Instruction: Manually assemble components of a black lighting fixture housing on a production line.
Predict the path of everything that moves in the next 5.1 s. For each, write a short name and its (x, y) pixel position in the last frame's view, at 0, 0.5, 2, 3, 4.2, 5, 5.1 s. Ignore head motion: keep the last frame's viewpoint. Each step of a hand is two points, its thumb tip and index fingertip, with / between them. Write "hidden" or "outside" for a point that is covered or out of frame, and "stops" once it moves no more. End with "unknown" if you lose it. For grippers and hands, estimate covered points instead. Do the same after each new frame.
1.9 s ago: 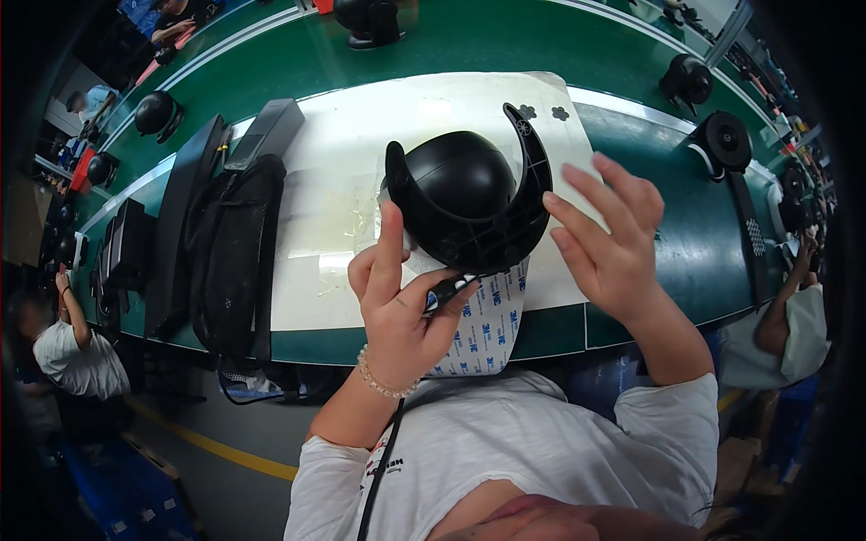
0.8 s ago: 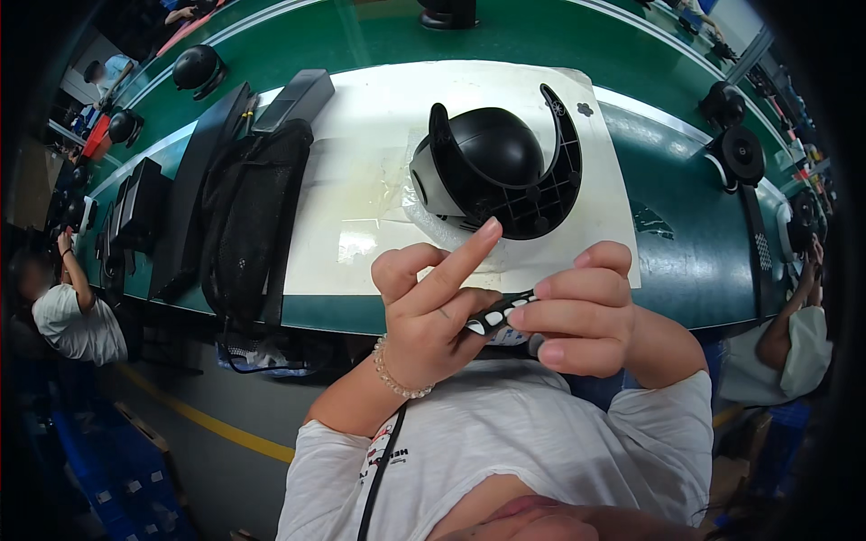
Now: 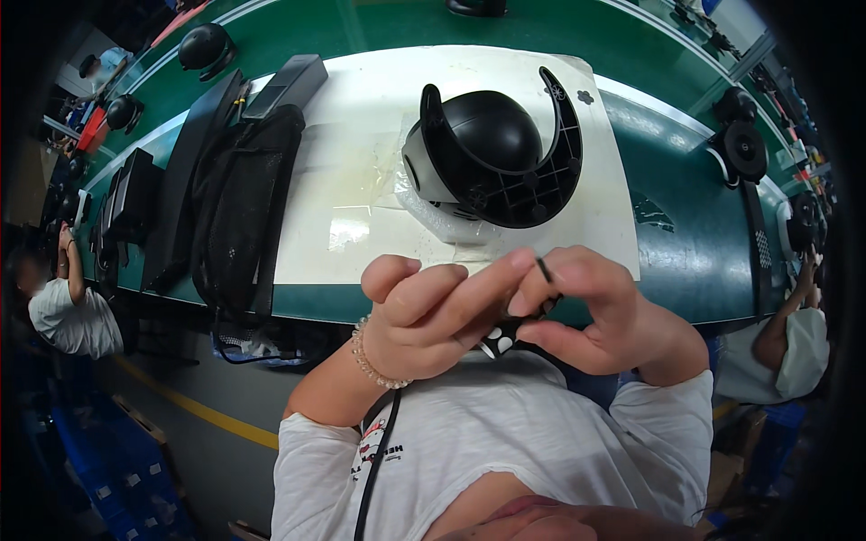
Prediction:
black round fixture housing with crescent base: (492, 151) (492, 151) (465, 154) (452, 153) (457, 148) (502, 146) (504, 145)
3M sheet of black adhesive pads: (503, 338) (487, 311) (504, 292) stops
small black adhesive pad: (544, 269) (498, 330) (449, 38) (448, 62) hidden hidden hidden
left hand: (490, 300)/(496, 292) (464, 304)/(475, 292) (473, 280)/(482, 254) (474, 277)/(480, 254) (472, 279)/(476, 256) (473, 280)/(467, 263) (476, 281)/(467, 264)
right hand: (531, 337)/(523, 285) (511, 350)/(486, 344) (466, 121)/(456, 34) (477, 131)/(453, 69) (494, 162)/(447, 125) (571, 89)/(564, 94) (567, 90)/(561, 95)

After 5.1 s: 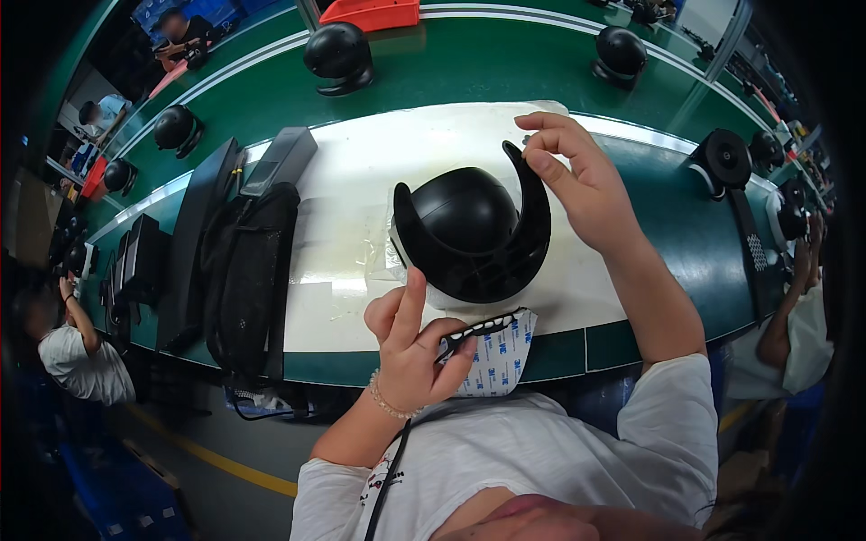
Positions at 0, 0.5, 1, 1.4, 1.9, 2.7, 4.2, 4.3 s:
black round fixture housing with crescent base: (471, 230) (470, 231) (469, 233) (476, 217) (505, 33) (610, 86) stops
black round fixture housing with crescent base: (338, 57) (338, 57) (338, 57) (338, 57) (338, 57) (446, 33) (463, 230) (463, 230)
3M sheet of black adhesive pads: (492, 353) (492, 351) (494, 353) (493, 354) (497, 356) (492, 356) (473, 365) (472, 365)
left hand: (465, 342)/(456, 327) (462, 342)/(454, 330) (463, 343)/(454, 331) (457, 348)/(450, 333) (465, 355)/(463, 338) (467, 350)/(464, 335) (453, 370)/(438, 357) (451, 366)/(436, 356)
right hand: (532, 155)/(529, 158) (534, 173)/(537, 160) (539, 183)/(536, 164) (527, 135)/(506, 141) (543, 92)/(533, 85) (458, 67)/(462, 54) (499, 351)/(502, 348) (500, 354)/(503, 351)

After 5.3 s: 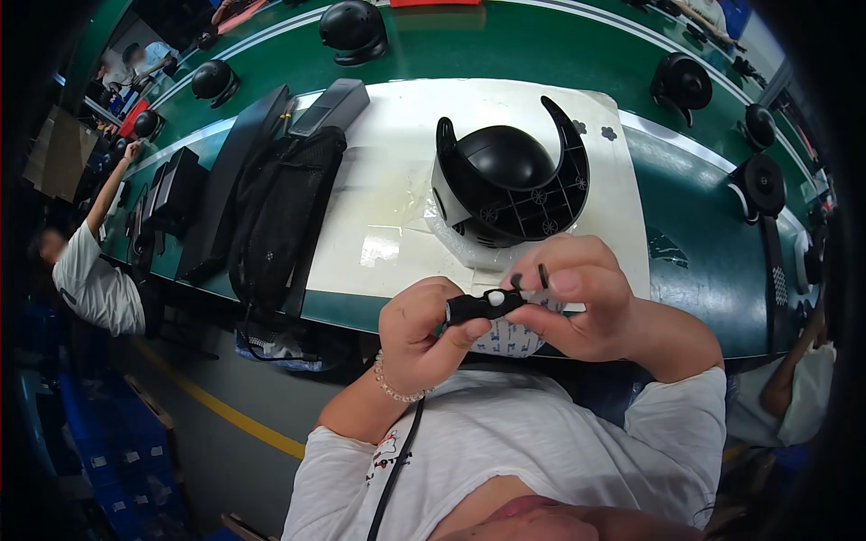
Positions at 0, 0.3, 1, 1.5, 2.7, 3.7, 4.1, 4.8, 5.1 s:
3M sheet of black adhesive pads: (501, 322) (506, 321) (513, 310) (513, 302) (521, 307) (525, 306) (523, 307) (518, 319) (518, 320)
small black adhesive pad: (543, 276) (578, 246) (600, 105) hidden (598, 218) hidden hidden hidden hidden
small black adhesive pad: hidden hidden hidden hidden hidden hidden hidden (574, 271) (540, 264)
left hand: (491, 324)/(464, 323) (493, 320)/(465, 322) (493, 296)/(476, 282) (505, 274)/(493, 256) (507, 275)/(495, 260) (510, 272)/(495, 260) (510, 272)/(501, 259) (524, 305)/(474, 294) (526, 312)/(475, 299)
right hand: (516, 316)/(539, 282) (525, 303)/(564, 254) (563, 206)/(601, 103) (553, 235)/(532, 204) (590, 267)/(580, 214) (589, 212)/(587, 195) (585, 251)/(591, 210) (543, 292)/(570, 273) (533, 298)/(535, 270)

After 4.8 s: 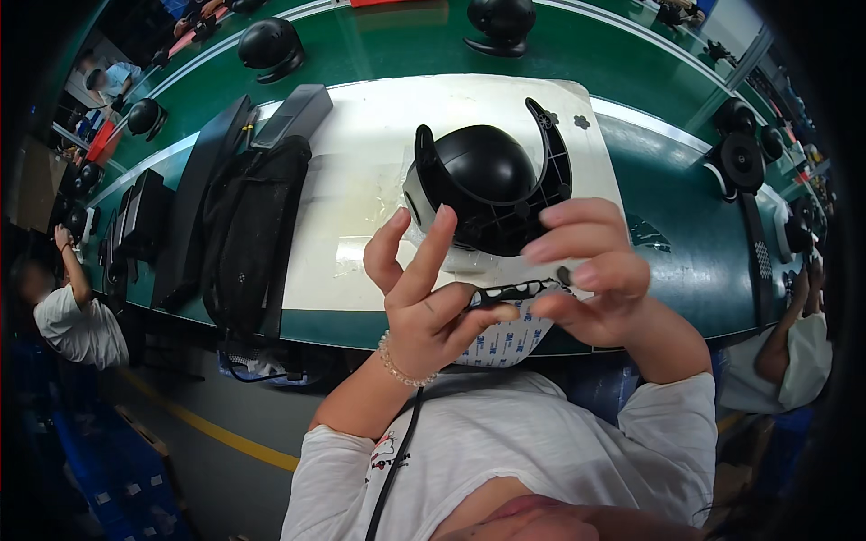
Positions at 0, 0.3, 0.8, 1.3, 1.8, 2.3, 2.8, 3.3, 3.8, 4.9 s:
black round fixture housing with crescent base: (490, 183) (496, 184) (496, 183) (495, 183) (454, 186) (468, 172) (383, 183) (386, 188) (463, 170) (516, 139)
small black adhesive pad: (564, 276) (526, 269) (582, 268) (570, 291) (519, 138) (473, 271) (436, 71) (420, 124) hidden hidden
left hand: (511, 309)/(458, 302) (513, 316)/(460, 308) (514, 318)/(467, 304) (498, 308)/(483, 297) (493, 294)/(474, 286) (492, 286)/(473, 283) (500, 287)/(478, 281) (501, 288)/(479, 286) (497, 287)/(476, 281) (491, 298)/(472, 287)
right hand: (532, 299)/(561, 280) (521, 303)/(523, 278) (524, 313)/(557, 272) (527, 317)/(557, 292) (510, 239)/(524, 144) (495, 272)/(459, 251) (456, 155)/(443, 74) (473, 173)/(430, 137) (571, 129)/(567, 126) (551, 106)/(521, 119)

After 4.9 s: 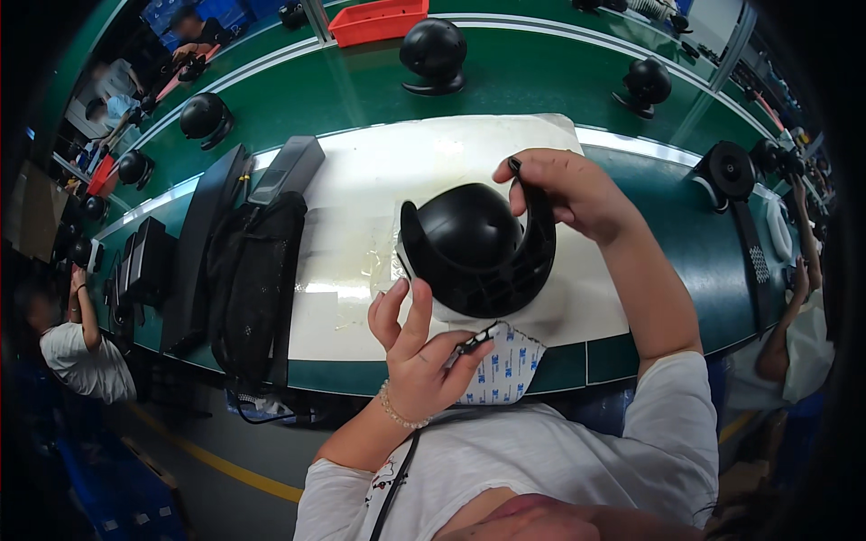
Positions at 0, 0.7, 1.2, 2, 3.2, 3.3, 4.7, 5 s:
black round fixture housing with crescent base: (476, 246) (541, 56) (577, 67) stops
black round fixture housing with crescent base: (433, 55) (433, 55) (433, 55) (471, 238) stops
3M sheet of black adhesive pads: (499, 364) (480, 371) (484, 368) (475, 364) (489, 379) (488, 379) (486, 394) (490, 395)
small black adhesive pad: hidden hidden hidden hidden hidden hidden (496, 309) (477, 326)
left hand: (482, 346)/(463, 336) (459, 356)/(443, 345) (462, 358)/(446, 343) (452, 341)/(439, 328) (465, 372)/(458, 349) (462, 368)/(457, 349) (473, 375)/(457, 353) (482, 374)/(470, 360)
right hand: (529, 158)/(502, 171) (563, 109)/(557, 99) (466, 98)/(472, 80) (528, 191)/(514, 189) (491, 361)/(480, 339) (489, 360)/(482, 341) (492, 369)/(486, 323) (498, 369)/(471, 297)

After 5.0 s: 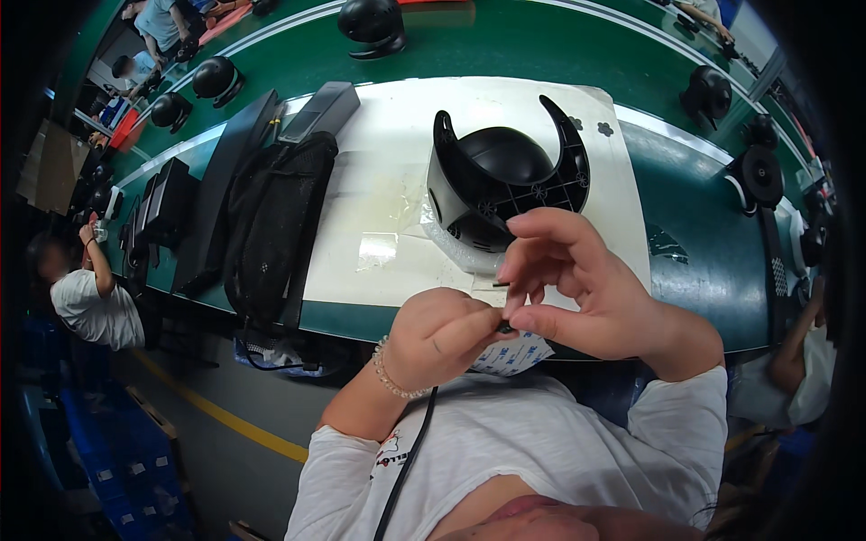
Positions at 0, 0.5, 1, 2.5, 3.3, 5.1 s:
black round fixture housing with crescent base: (506, 180) (506, 180) (506, 180) (509, 176) (512, 179) (513, 265)
3M sheet of black adhesive pads: (511, 350) (504, 350) (491, 337) (518, 304) (519, 304) (531, 379)
small black adhesive pad: (510, 266) (475, 292) (495, 351) (607, 176) (551, 234) hidden
left hand: (506, 328)/(496, 309) (503, 336)/(489, 321) (498, 327)/(487, 313) (502, 260)/(498, 244) (504, 255)/(497, 241) (478, 376)/(486, 319)
right hand: (526, 318)/(508, 232) (526, 334)/(482, 291) (524, 346)/(498, 354) (572, 242)/(577, 184) (573, 262)/(556, 236) (607, 354)/(583, 369)

